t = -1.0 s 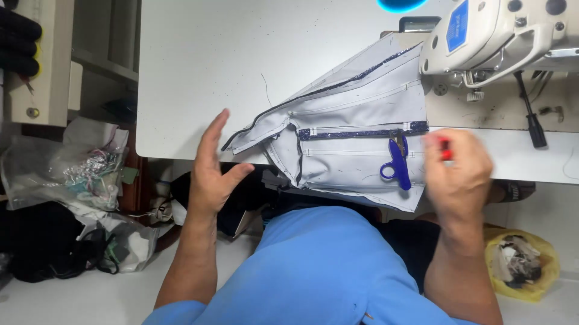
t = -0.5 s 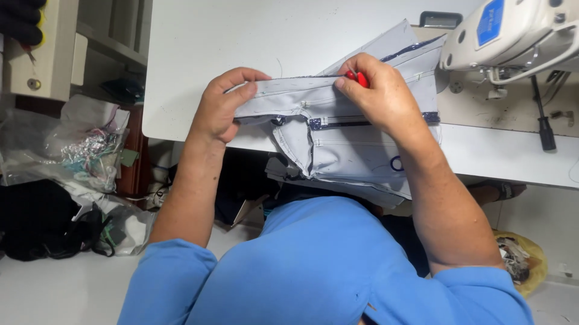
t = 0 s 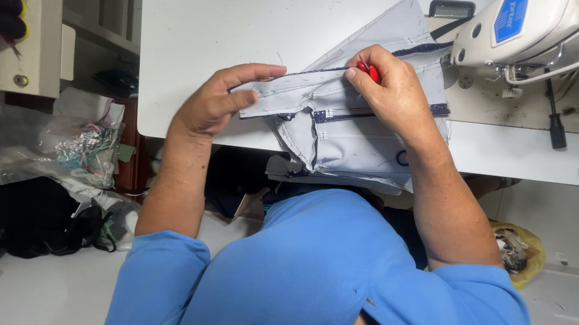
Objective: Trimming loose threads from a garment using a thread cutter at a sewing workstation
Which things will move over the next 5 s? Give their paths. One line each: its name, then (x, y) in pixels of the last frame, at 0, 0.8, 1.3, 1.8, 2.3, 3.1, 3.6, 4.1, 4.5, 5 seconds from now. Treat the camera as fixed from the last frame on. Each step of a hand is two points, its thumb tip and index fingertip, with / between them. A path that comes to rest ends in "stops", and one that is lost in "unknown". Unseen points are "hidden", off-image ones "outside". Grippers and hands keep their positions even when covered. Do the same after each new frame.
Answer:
light grey garment with navy seams: (353, 116) (370, 92) (367, 96) stops
red thread snips: (367, 71) (337, 101) (332, 101) (335, 102) (336, 102) (335, 102) (334, 102) (336, 103) (336, 106) (329, 112)
left hand: (257, 94)/(282, 73) (308, 82)/(312, 85) (310, 86)/(313, 91) (311, 90)/(315, 94) (312, 91)/(315, 94) (312, 91)/(315, 96) (312, 91)/(315, 96) (313, 92)/(314, 99) (307, 93)/(313, 97) (307, 93)/(313, 98)
right hand: (351, 72)/(352, 73) (323, 105)/(324, 99) (322, 107)/(324, 114) (326, 110)/(337, 119) (328, 110)/(342, 119) (327, 109)/(345, 118) (328, 109)/(345, 115) (326, 109)/(340, 102) (326, 111)/(332, 103) (318, 117)/(323, 109)

